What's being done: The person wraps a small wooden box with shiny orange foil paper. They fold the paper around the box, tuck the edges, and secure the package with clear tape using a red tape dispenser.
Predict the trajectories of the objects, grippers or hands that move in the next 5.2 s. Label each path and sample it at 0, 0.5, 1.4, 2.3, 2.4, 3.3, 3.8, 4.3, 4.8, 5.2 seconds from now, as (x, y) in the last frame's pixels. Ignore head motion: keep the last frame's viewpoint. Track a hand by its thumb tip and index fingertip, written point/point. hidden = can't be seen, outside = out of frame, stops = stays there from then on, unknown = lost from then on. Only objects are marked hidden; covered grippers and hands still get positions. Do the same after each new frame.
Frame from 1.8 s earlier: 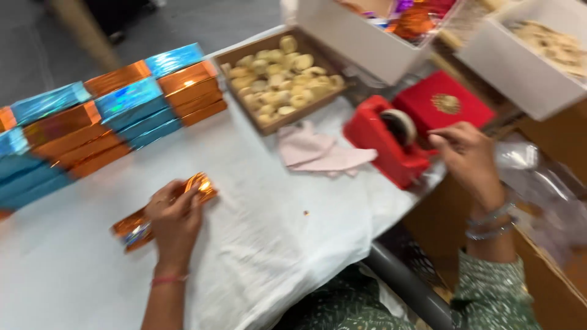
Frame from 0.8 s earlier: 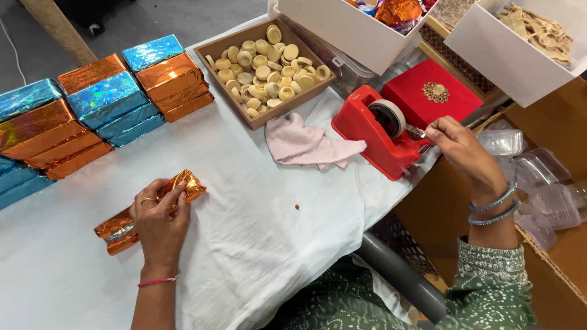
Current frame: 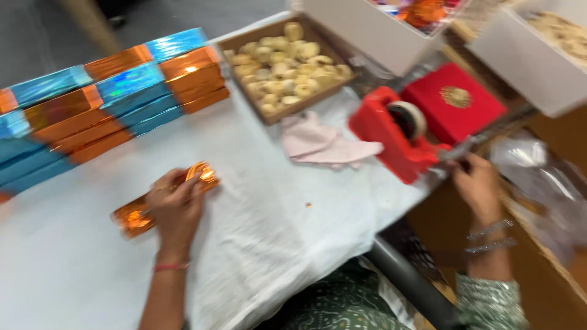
orange foil-wrapped box: (166, 199) (165, 204) (166, 199) (167, 199) (166, 199) (161, 201) (168, 196) (165, 198) (161, 199) (147, 204)
piece of clear tape: (446, 161) (245, 175) (189, 172) (193, 170) (193, 172) hidden hidden hidden hidden hidden
left hand: (198, 184)/(197, 176) (198, 190)/(196, 180) (201, 186)/(195, 181) (198, 186)/(192, 185) (200, 184)/(192, 183) (197, 187)/(189, 186) (198, 187)/(190, 184) (177, 180)/(173, 172) (161, 229)/(121, 194) (113, 211)/(108, 199)
right hand: (451, 165)/(450, 160) (248, 176)/(252, 179) (189, 168)/(197, 170) (191, 171)/(198, 165) (192, 170)/(198, 165) (201, 167)/(198, 154) (204, 172)/(197, 160) (195, 186)/(187, 164) (180, 199)/(167, 174) (163, 206)/(154, 182)

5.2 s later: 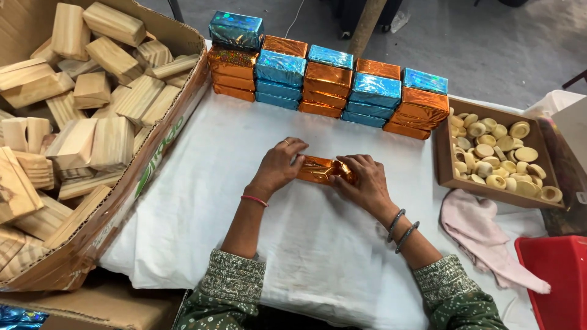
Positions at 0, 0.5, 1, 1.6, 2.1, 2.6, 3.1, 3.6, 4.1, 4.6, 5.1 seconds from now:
orange foil-wrapped box: (323, 171) (324, 170) (326, 170) (328, 171) (325, 171) (326, 171) (326, 172) (327, 172) (332, 175) stops
left hand: (304, 156)/(306, 147) (314, 160)/(310, 160) (298, 160)/(304, 133) (318, 169)/(316, 165) (311, 166)/(307, 144) (320, 177)/(320, 162) (316, 173)/(318, 167) (315, 172)/(319, 157) (311, 164)/(309, 167) (305, 170)/(298, 168) (315, 166)/(306, 155)
right hand: (331, 180)/(338, 160) (331, 179)/(339, 160) (331, 179)/(336, 161) (332, 172)/(336, 157) (328, 170)/(330, 159) (326, 170)/(328, 162) (325, 170)/(326, 164) (321, 178)/(328, 164) (322, 178)/(326, 168) stops

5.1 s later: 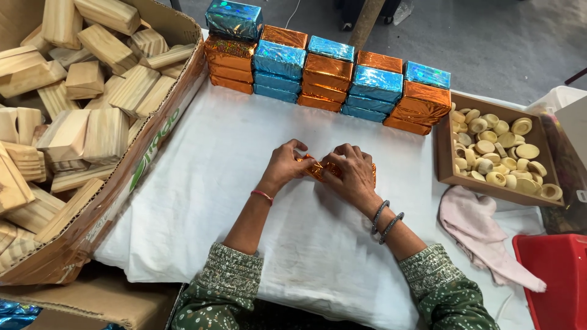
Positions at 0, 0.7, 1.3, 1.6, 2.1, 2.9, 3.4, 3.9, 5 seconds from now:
orange foil-wrapped box: (336, 171) (338, 169) (337, 169) (342, 171) (350, 172) (346, 175) (342, 174) (343, 172) (350, 172)
left hand: (315, 161)/(306, 150) (311, 156)/(315, 146) (312, 155)/(314, 143) (318, 155)/(320, 142) (332, 161)/(336, 148) (336, 152)/(327, 136) (316, 155)/(318, 146) (325, 169)/(322, 149) (333, 176)/(336, 159)
right hand: (323, 174)/(326, 164) (322, 183)/(330, 144) (335, 181)/(332, 158) (334, 182)/(333, 159) (333, 185)/(334, 159) (337, 166)/(341, 161) (338, 166)/(344, 167) (340, 165)/(344, 169) (344, 187)/(342, 173)

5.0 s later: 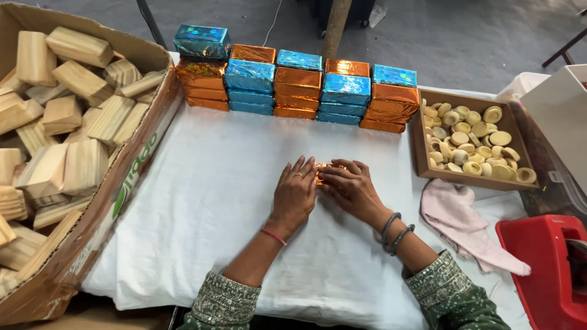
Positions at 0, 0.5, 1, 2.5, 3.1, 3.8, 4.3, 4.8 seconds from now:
orange foil-wrapped box: (330, 175) (334, 177) (336, 179) (337, 184) stops
left hand: (314, 181)/(315, 165) (317, 182)/(320, 165) (326, 189)/(322, 164) (328, 196)/(324, 174) (328, 197)/(322, 180) (328, 192)/(327, 186) stops
right hand: (326, 190)/(322, 177) (339, 194)/(342, 164) (331, 198)/(327, 178) (341, 184)/(349, 173) (375, 181)/(375, 173) outside outside outside

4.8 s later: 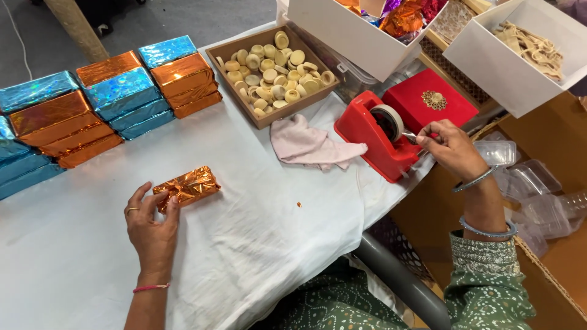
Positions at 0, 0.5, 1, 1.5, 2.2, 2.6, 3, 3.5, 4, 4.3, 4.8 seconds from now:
piece of clear tape: (410, 137) (426, 156) (421, 165) (251, 176) (175, 184) (183, 185) hidden hidden hidden hidden hidden
left hand: (177, 200)/(170, 196) (175, 200)/(168, 196) (175, 199)/(166, 194) (172, 201)/(164, 199) (174, 198)/(166, 194) (175, 196)/(164, 190) (173, 194)/(165, 190) (151, 190)/(161, 191) (129, 197)/(136, 183) (150, 195)/(146, 179) (153, 195)/(143, 183)
right hand: (419, 138)/(422, 139) (434, 159)/(433, 160) (426, 162)/(426, 164) (256, 180)/(258, 179) (181, 184)/(187, 178) (184, 183)/(192, 161) (222, 164)/(230, 166) (219, 169)/(217, 162) (218, 164)/(214, 156) (219, 171)/(209, 158) (223, 169)/(212, 156)

